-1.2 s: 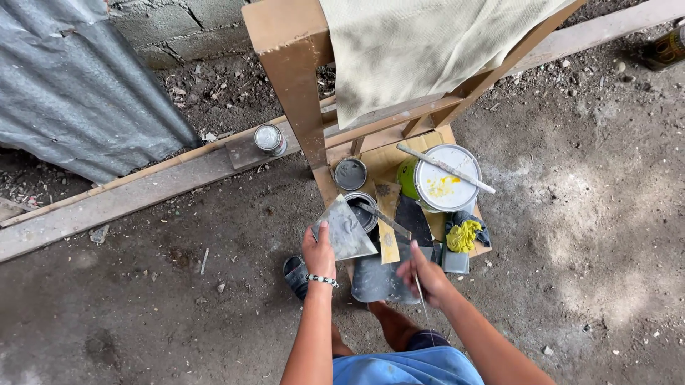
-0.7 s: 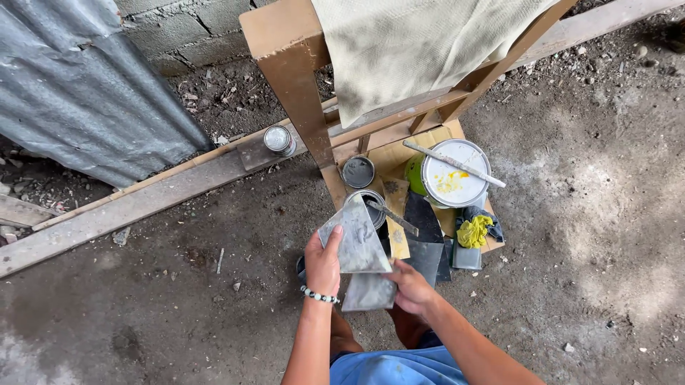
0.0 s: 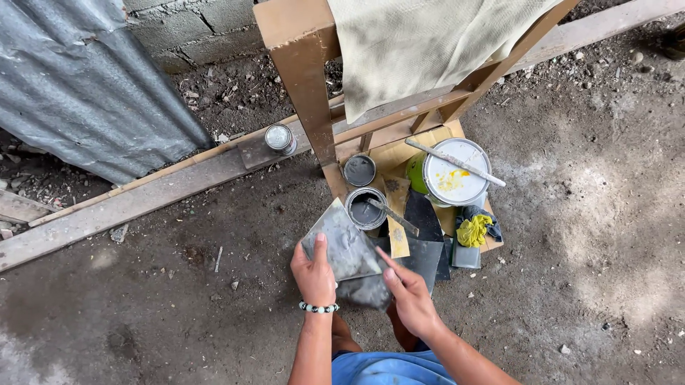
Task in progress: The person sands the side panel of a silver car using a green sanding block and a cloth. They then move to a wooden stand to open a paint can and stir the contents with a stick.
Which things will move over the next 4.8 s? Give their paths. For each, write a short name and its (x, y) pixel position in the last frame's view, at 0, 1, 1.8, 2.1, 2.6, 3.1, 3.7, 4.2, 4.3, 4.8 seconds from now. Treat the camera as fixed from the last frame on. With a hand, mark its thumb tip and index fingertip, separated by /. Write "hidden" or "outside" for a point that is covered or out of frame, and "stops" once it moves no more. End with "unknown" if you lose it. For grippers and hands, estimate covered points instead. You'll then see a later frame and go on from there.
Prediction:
gray metal putty scraper: (342, 246) (371, 262) (399, 280) (406, 270) (395, 260) (208, 300) outside outside outside outside
gray metal putty scraper: (367, 291) (409, 268) (426, 251) (434, 246) (423, 238) (228, 267) outside outside outside outside
green sanding block with yellow and dark rags: (472, 235) (472, 235) (472, 235) (478, 234) (494, 240) (380, 250) (31, 242) outside outside outside
left hand: (320, 235)/(322, 232) (351, 253)/(354, 248) (373, 266)/(382, 260) (381, 257)/(388, 249) (369, 249)/(377, 244) (180, 293)/(192, 283) outside outside outside outside
right hand: (388, 272)/(378, 253) (420, 281)/(411, 261) (448, 267)/(436, 257) (468, 233)/(489, 220) (477, 241)/(514, 226) (381, 276)/(390, 234) (27, 235)/(46, 244) outside outside outside

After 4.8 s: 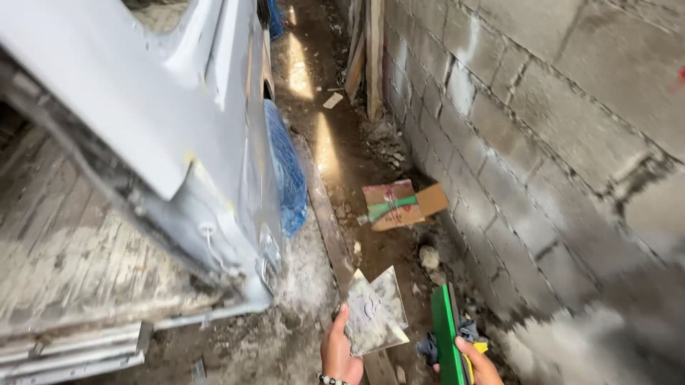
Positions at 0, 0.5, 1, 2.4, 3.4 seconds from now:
gray metal putty scraper: (369, 319) (362, 172) (336, 82) outside outside
gray metal putty scraper: (389, 295) (370, 155) (343, 71) outside outside
green sanding block with yellow and dark rags: (449, 337) (397, 163) (364, 80) outside outside
left hand: (344, 307)/(355, 304) (343, 165)/(349, 168) (321, 75)/(327, 81) outside outside
right hand: (460, 338)/(443, 341) (401, 163)/(395, 175) (366, 81)/(362, 92) outside outside

